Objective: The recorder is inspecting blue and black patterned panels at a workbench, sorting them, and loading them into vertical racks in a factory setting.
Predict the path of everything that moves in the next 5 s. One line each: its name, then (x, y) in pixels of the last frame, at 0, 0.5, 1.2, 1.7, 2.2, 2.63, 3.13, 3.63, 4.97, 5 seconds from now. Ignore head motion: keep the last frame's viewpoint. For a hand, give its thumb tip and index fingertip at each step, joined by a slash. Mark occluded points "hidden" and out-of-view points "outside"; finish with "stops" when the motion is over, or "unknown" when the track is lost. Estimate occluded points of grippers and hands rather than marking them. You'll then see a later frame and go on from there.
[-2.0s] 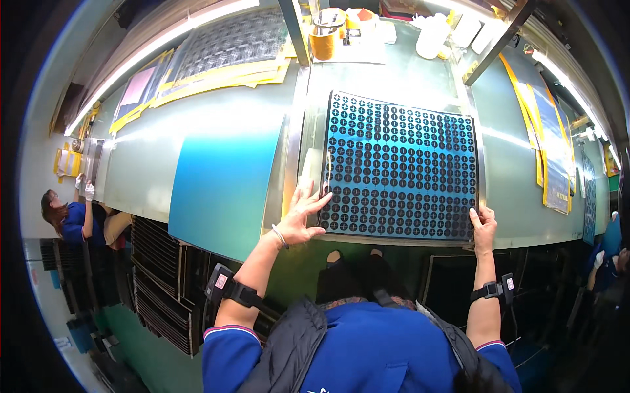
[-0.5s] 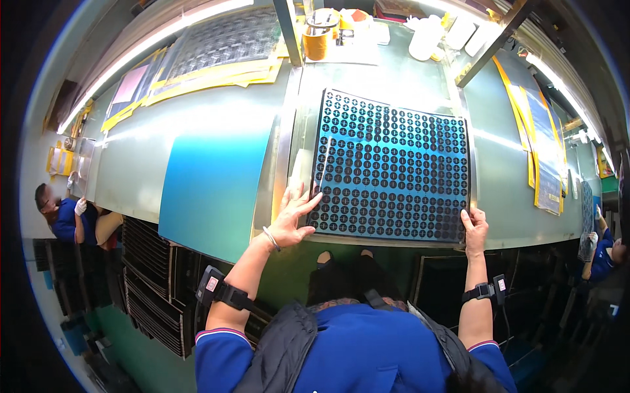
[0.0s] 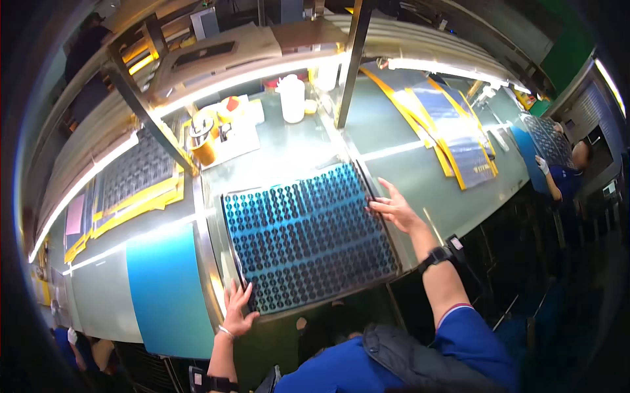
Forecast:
clear film with black circle pattern: (307, 239) (308, 231) (307, 234) (305, 233) (310, 232) (313, 229) (311, 226) (307, 234) (138, 337) (147, 334)
plain blue panel: (307, 239) (307, 239) (307, 239) (307, 239) (307, 239) (307, 239) (307, 239) (307, 239) (148, 310) (157, 307)
left hand: (258, 318)/(250, 285) (258, 316)/(251, 284) (262, 315)/(253, 286) (268, 231)/(252, 214) (249, 210)/(233, 198) (245, 211)/(228, 197) (246, 211)/(221, 197) (275, 309)/(249, 292) (145, 382)/(149, 383) (148, 378)/(148, 379)
right hand: (374, 205)/(380, 182) (353, 173)/(347, 164) (353, 174)/(351, 160) (345, 178)/(349, 162) (382, 263)/(384, 224) (385, 274)/(385, 237) (349, 188)/(355, 164) (387, 284)/(391, 245) (280, 294)/(275, 273) (271, 298)/(266, 280)

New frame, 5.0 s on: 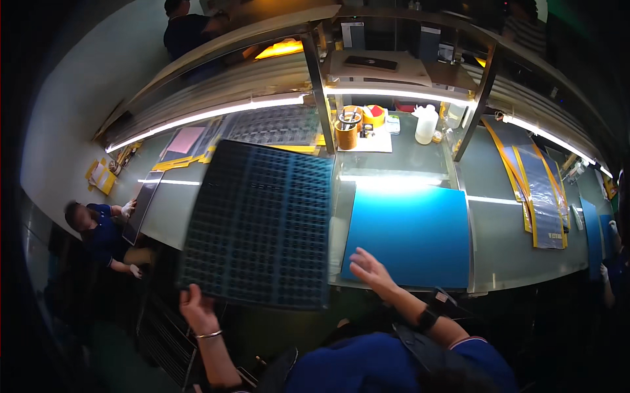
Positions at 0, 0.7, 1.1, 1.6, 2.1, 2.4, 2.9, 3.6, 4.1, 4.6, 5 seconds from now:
clear film with black circle pattern: (261, 226) (307, 244) (307, 244) (306, 245) (305, 239) (343, 245) (464, 290) (464, 290) (464, 290) (464, 290) (424, 250)
plain blue panel: (261, 226) (307, 244) (307, 244) (306, 245) (309, 242) (389, 273) hidden hidden hidden hidden hidden
left hand: (193, 282)/(193, 283) (333, 318)/(324, 298) (315, 327)/(321, 309) (308, 328)/(317, 322) (321, 290)/(319, 289) (306, 243)/(309, 246) (342, 231)/(337, 220) (331, 198)/(317, 192) (305, 195)/(287, 194) (312, 263)/(291, 239) (345, 293)/(360, 287)
right hand: (356, 264)/(353, 253) (340, 268)/(337, 265) (343, 264)/(338, 263) (343, 267)/(337, 268) (336, 279)/(335, 273) (414, 297)/(414, 280) unknown

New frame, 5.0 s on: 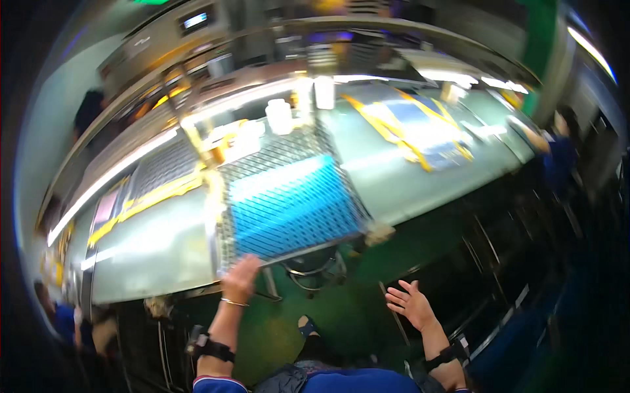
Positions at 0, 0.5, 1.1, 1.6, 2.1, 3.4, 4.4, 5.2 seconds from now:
clear film with black circle pattern: (287, 201) (335, 253) (299, 210) (301, 213) (302, 213) (293, 210) stops
left hand: (248, 271)/(258, 260) (254, 295)/(248, 289) (249, 247)/(247, 232) (248, 262)/(250, 240) (249, 268)/(251, 239) (243, 274)/(247, 245) (247, 266)/(245, 244) (244, 195)/(236, 184)
right hand: (416, 281)/(400, 281) (377, 252)/(377, 246) (357, 199)/(356, 198) (362, 203)/(363, 198) (364, 204)/(364, 199) (337, 168)/(337, 161) (335, 171)/(339, 159) (336, 191)/(343, 168)

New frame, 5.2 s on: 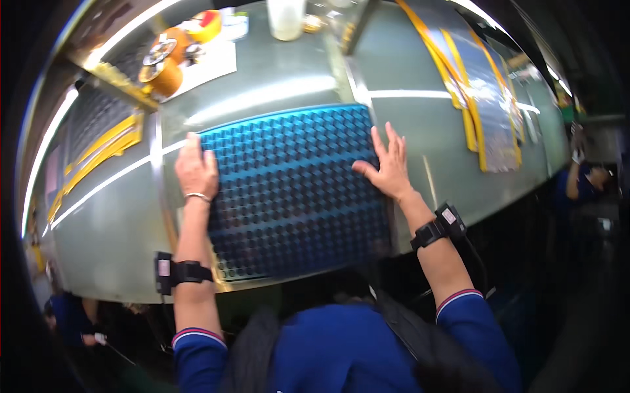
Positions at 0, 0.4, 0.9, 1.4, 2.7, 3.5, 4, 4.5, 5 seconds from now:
clear film with black circle pattern: (293, 189) (297, 192) (295, 190) (287, 195) (293, 199) (322, 281) hidden hidden hidden
plain blue panel: (293, 189) (293, 189) (293, 189) (293, 189) (293, 189) (311, 238) hidden hidden hidden
blue panel with black grid blocks: hidden hidden hidden hidden hidden hidden hidden (539, 13) (545, 142)
left hand: (212, 150)/(197, 131) (210, 147)/(195, 128) (224, 145)/(199, 125) (218, 240)/(209, 217) (235, 268)/(216, 245) (138, 277)/(111, 268) (143, 286)/(122, 273) (184, 272)/(180, 261) (247, 266)/(234, 243)
right hand: (361, 166)/(379, 130) (382, 250)/(398, 200) (359, 151)/(360, 123) (384, 231)/(395, 203) (377, 228)/(397, 200) (394, 264)/(386, 267) unknown

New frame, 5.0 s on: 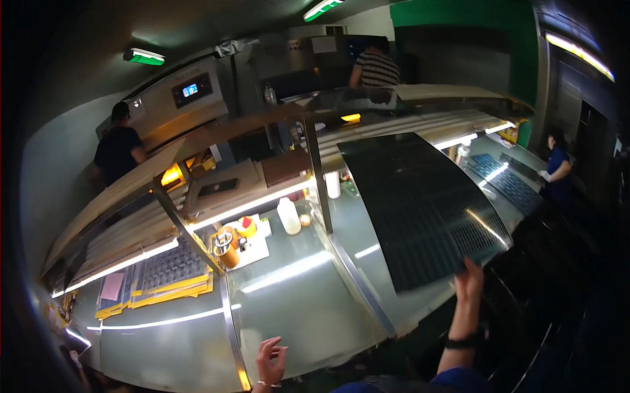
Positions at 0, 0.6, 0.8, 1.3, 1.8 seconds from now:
blue panel with black grid blocks: (423, 206) (344, 345) (317, 352) (206, 369) (191, 355)
left hand: (284, 350)/(276, 337) (295, 374)/(296, 372) (263, 376)/(264, 378) outside (179, 381)/(161, 375)
right hand: (465, 260)/(468, 244) outside outside outside outside

